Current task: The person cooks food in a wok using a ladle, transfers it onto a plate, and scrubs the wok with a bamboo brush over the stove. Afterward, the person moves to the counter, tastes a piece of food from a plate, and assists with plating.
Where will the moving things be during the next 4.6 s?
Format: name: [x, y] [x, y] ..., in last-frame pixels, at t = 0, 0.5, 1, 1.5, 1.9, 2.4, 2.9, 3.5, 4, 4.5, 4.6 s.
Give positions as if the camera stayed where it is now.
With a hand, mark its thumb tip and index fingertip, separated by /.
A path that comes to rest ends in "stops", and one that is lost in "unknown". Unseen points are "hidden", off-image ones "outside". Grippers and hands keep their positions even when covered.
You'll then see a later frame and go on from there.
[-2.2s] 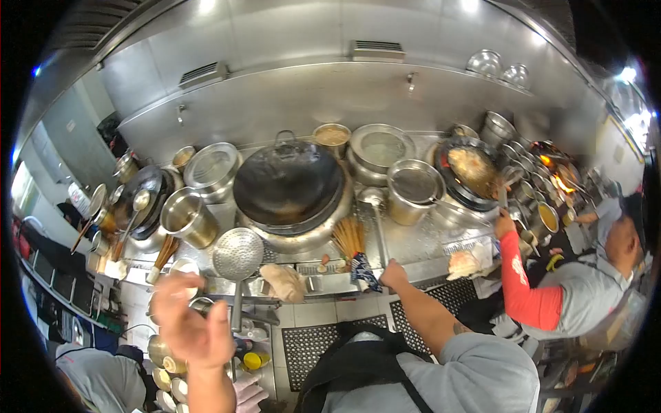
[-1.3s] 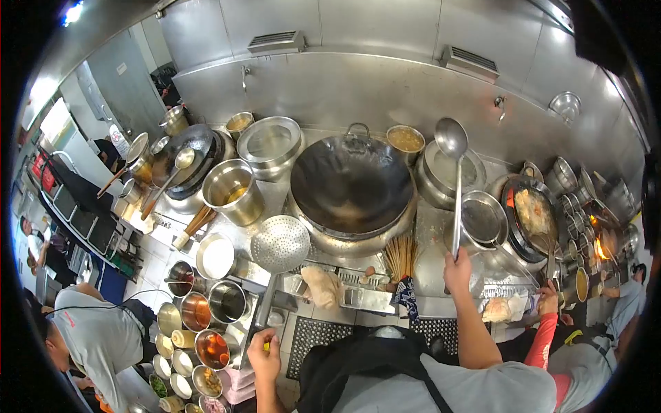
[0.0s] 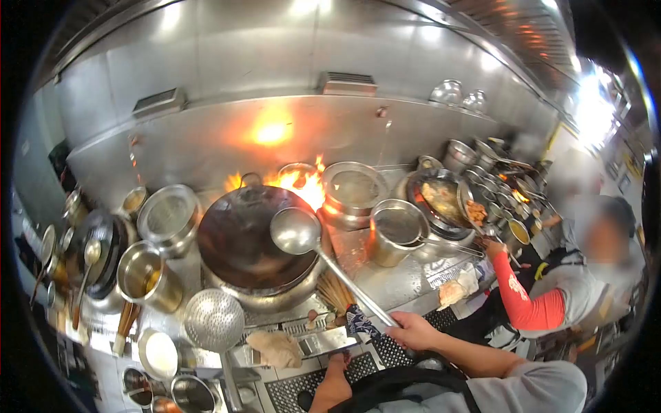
long-handled steel ladle: [336, 271] [326, 278] [296, 273] [256, 263] [136, 294] [132, 291] [191, 262] [279, 258] [291, 306] [291, 297] [288, 297]
left hand: [339, 344]/[345, 347] [342, 369]/[334, 367] outside outside outside outside outside outside outside [324, 390]/[326, 387] [328, 363]/[331, 362]
right hand: [386, 331]/[386, 329] [384, 332]/[381, 325] [347, 303]/[346, 299] [315, 322]/[307, 304] [168, 301]/[174, 298] [153, 291]/[157, 291] [243, 296]/[239, 284] [323, 292]/[318, 280] [330, 328]/[320, 307] [347, 324]/[336, 308] [347, 328]/[336, 311]

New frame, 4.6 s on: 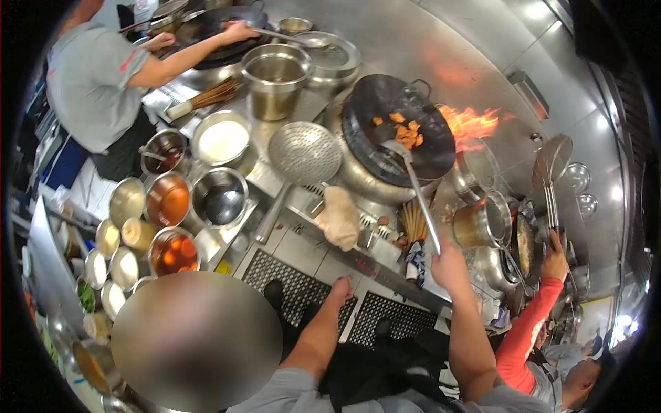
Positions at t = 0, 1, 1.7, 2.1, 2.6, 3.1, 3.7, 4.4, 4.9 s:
long-handled steel ladle: [417, 189] [438, 150] [450, 191] [462, 161] [484, 179] [475, 177] [476, 182] [450, 173] [362, 191]
small steel ingredient bowl: outside outside outside [161, 366] [436, 102] [440, 102] [398, 96] outside outside
left hand: [350, 277]/[351, 279] outside outside [174, 399]/[172, 374] [406, 107]/[412, 90] [415, 112]/[425, 99] [369, 112]/[360, 97] outside [250, 380]/[244, 379]
right hand: [438, 255]/[440, 234] [461, 191]/[458, 178] [475, 242]/[473, 225] [470, 209]/[468, 195] [486, 237]/[491, 222] [482, 243]/[488, 220] [490, 243]/[491, 225] [479, 220]/[475, 203] [430, 257]/[411, 233]

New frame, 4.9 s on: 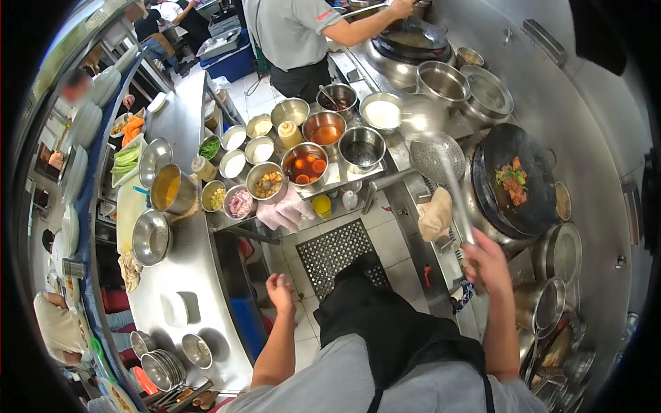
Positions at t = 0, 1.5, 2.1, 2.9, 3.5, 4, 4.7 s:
long-handled steel ladle: [449, 176] [351, 133] [362, 131] [547, 169] [541, 236] [533, 241] [536, 263]
large black wok: [518, 180] [518, 180] [518, 180] [518, 180] [510, 187] stops
left hand: [281, 277]/[276, 275] [400, 257]/[398, 257] [429, 269]/[433, 271] [433, 279]/[426, 279] [503, 220]/[500, 212] [487, 232]/[484, 229] [490, 228]/[489, 222]
right hand: [469, 247]/[467, 228] [380, 159]/[381, 164] [386, 161]/[382, 159] [554, 221]/[552, 210] [546, 290]/[546, 272] [530, 304]/[538, 284] [531, 305]/[539, 288]

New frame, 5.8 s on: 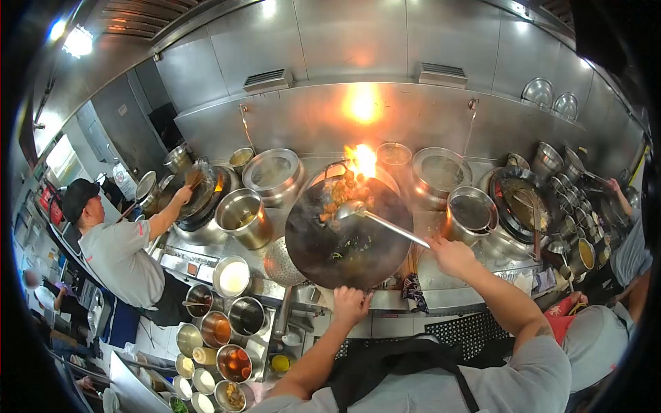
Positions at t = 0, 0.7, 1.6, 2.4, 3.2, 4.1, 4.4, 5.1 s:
long-handled steel ladle: [388, 225] [409, 232] [398, 217] [384, 204] [381, 211] [382, 198] [388, 210] [393, 239]
large black wok: [348, 232] [345, 225] [349, 202] [349, 202] [349, 202] [349, 197] [352, 197] [351, 214]
beige cloth: [326, 294] [326, 294] [326, 294] [326, 294] [328, 282] [345, 242] [347, 244] [347, 268]
left hand: [370, 292]/[359, 295] [369, 279]/[358, 278] [372, 257]/[362, 249] [340, 306]/[333, 307] [324, 277]/[331, 274] [347, 231]/[352, 233] [345, 238]/[349, 237] [345, 259]/[351, 254]
right hand: [440, 254]/[429, 237] [444, 248]/[434, 234] [442, 255]/[437, 236] [414, 237]/[410, 221] [338, 273]/[333, 276] [409, 229]/[411, 224] [431, 233]/[430, 228] [447, 262]/[440, 252]

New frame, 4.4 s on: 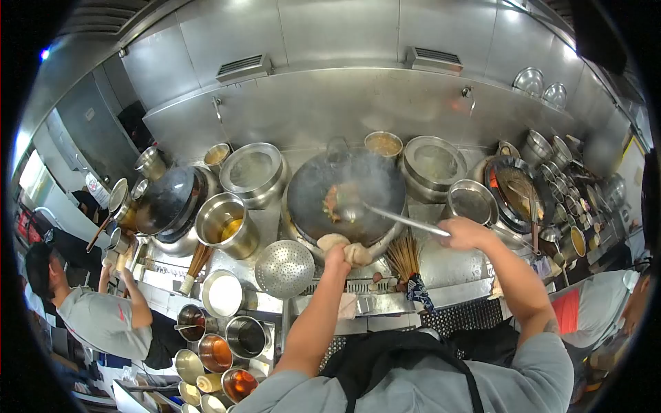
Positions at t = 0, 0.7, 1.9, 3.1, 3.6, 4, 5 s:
long-handled steel ladle: [395, 217] [404, 250] [409, 241] [400, 235] [387, 243] [389, 241] [393, 279]
large black wok: [346, 196] [350, 220] [341, 220] [340, 212] [359, 203] [360, 213] [339, 295]
beige cloth: [345, 249] [357, 285] [335, 276] [337, 261] [338, 278] [344, 271] [362, 395]
left hand: [343, 243]/[346, 242] [350, 273]/[355, 265] [331, 267]/[331, 260] [332, 263]/[339, 258] [345, 279]/[328, 265] [343, 262]/[344, 255] [362, 380]/[349, 368]
right hand: [444, 242]/[442, 235] [462, 273]/[454, 262] [434, 269]/[431, 269] [420, 262]/[412, 261] [394, 268]/[399, 271] [399, 257]/[393, 256] [467, 299]/[447, 294]

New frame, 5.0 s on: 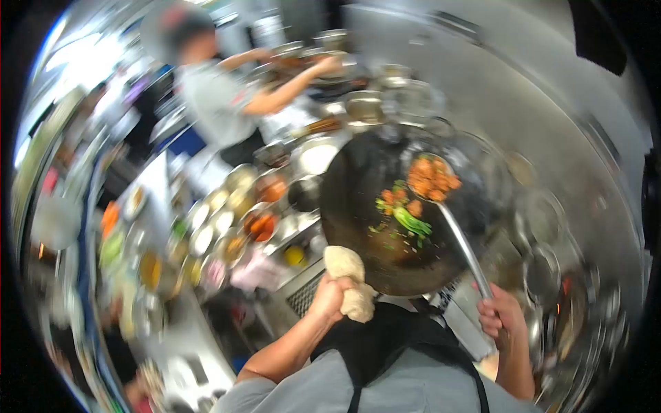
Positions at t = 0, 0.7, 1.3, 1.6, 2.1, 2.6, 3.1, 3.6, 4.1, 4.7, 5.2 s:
long-handled steel ladle: [456, 232] [269, 371] [190, 387] [181, 378] [173, 377] [243, 376] [323, 364] [306, 373] [337, 370] [291, 397] [293, 394]
large black wok: [411, 209] [268, 367] [257, 381] [252, 383] [250, 381] [256, 377] [276, 367] [283, 368] [296, 372] [272, 371] [282, 374]
beige cloth: [350, 282] outside outside outside outside outside [306, 406] [303, 411] [316, 402] [290, 403] [304, 412]
left hand: [357, 283]/[358, 268] outside/[293, 402] outside/[282, 409] outside/[275, 409] outside/[272, 407] outside/[284, 411] [302, 407]/[298, 399] [308, 412]/[292, 403] [311, 399]/[308, 393] [292, 405]/[276, 402] outside/[297, 404]
right hand: [488, 300]/[478, 286] [338, 387]/[322, 379] [215, 389]/[214, 388] [209, 375]/[198, 369] [206, 376]/[192, 368] [311, 407]/[293, 388] [379, 393]/[372, 373] [345, 390]/[342, 386] [380, 389]/[374, 382] [344, 410]/[333, 404] [348, 405]/[335, 396]

